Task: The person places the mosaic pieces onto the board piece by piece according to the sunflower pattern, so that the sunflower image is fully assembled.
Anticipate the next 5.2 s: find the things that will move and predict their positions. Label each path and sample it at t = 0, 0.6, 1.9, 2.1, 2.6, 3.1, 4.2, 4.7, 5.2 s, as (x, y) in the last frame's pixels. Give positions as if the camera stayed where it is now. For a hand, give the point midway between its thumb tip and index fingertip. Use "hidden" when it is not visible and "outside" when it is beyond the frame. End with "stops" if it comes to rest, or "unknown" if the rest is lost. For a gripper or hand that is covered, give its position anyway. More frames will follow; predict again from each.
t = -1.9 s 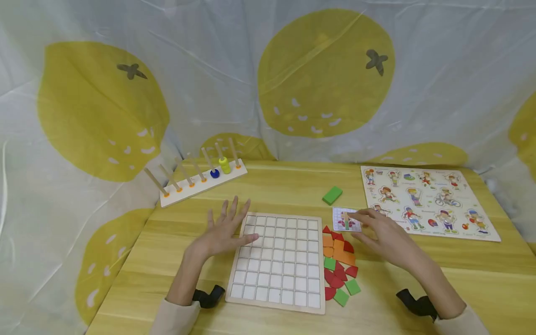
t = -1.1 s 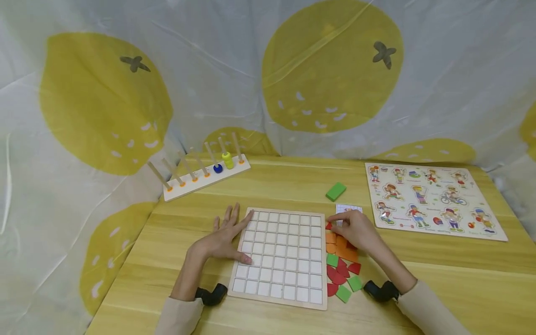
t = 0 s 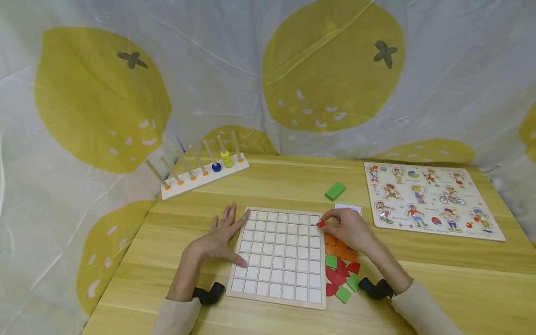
red triangle tile: (321, 224) (274, 224) (291, 229) stops
right hand: (315, 227) (270, 228) (286, 230) (285, 230) (285, 229) (325, 225) (332, 234) (334, 243) (337, 249)

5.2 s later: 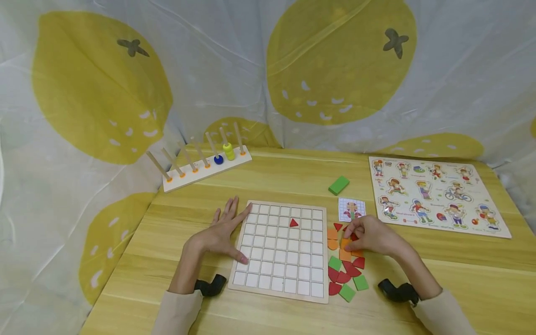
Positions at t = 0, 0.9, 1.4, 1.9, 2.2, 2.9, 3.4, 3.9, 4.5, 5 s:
orange square tile: (345, 242) (347, 237) (312, 224) (286, 220) stops
right hand: (340, 245) (341, 241) (306, 229) (280, 223) (281, 224) (279, 223) (278, 222) (323, 219) (331, 230) (333, 230)

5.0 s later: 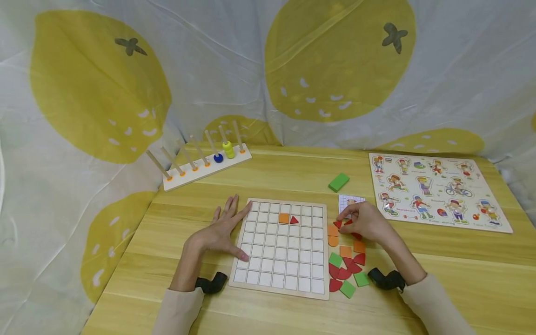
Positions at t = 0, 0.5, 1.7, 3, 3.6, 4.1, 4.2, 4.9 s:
red triangle tile: (338, 223) (333, 218) (274, 218) stops
orange square tile: (332, 230) (332, 230) (332, 230) (332, 230) (336, 229) (322, 223) (310, 225) (296, 230)
right hand: (333, 227) (327, 222) (269, 222) (332, 235) (332, 233) (319, 227) (308, 228) (290, 233)

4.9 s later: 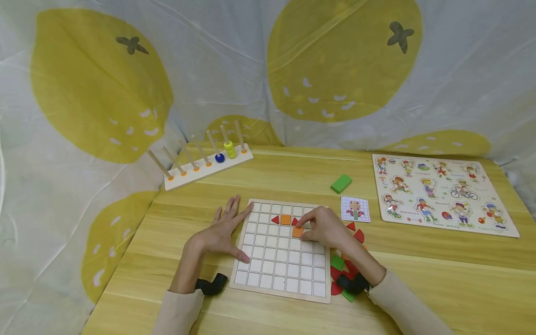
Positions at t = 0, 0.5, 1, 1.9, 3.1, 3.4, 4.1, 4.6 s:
orange round tile: (335, 244) (335, 244) (335, 244) (335, 243) (289, 230) (286, 230) stops
right hand: (292, 234) (290, 234) (326, 235) (330, 247) (284, 234) (280, 233) (281, 231) (325, 237)

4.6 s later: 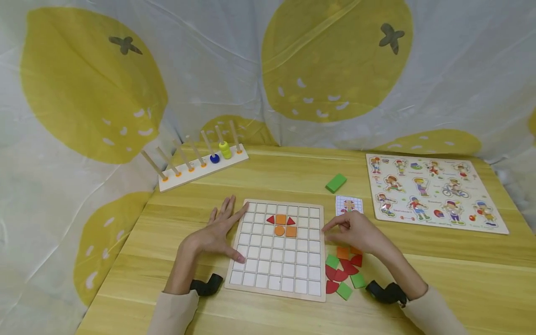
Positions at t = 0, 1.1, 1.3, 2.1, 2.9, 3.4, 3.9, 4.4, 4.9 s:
red triangle tile: hidden (345, 225) (345, 225) (339, 234) (328, 231) (291, 241) stops
right hand: (320, 236) (342, 232) (342, 230) (336, 237) (322, 235) (286, 246) (284, 245) stops

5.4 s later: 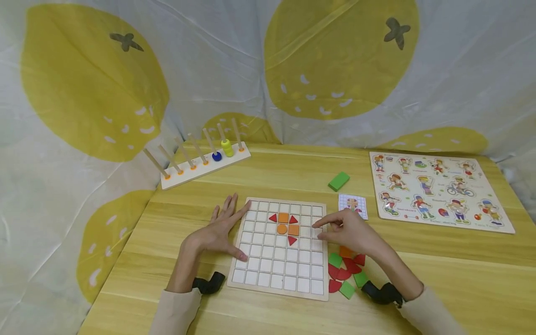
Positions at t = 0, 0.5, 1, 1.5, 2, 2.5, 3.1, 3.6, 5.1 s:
orange square tile: (345, 252) (345, 252) (345, 250) (345, 241) (326, 237) (284, 242) stops
right hand: (311, 235) (337, 251) (339, 251) (339, 245) (321, 242) (280, 247) (276, 246) (276, 245) (350, 238)

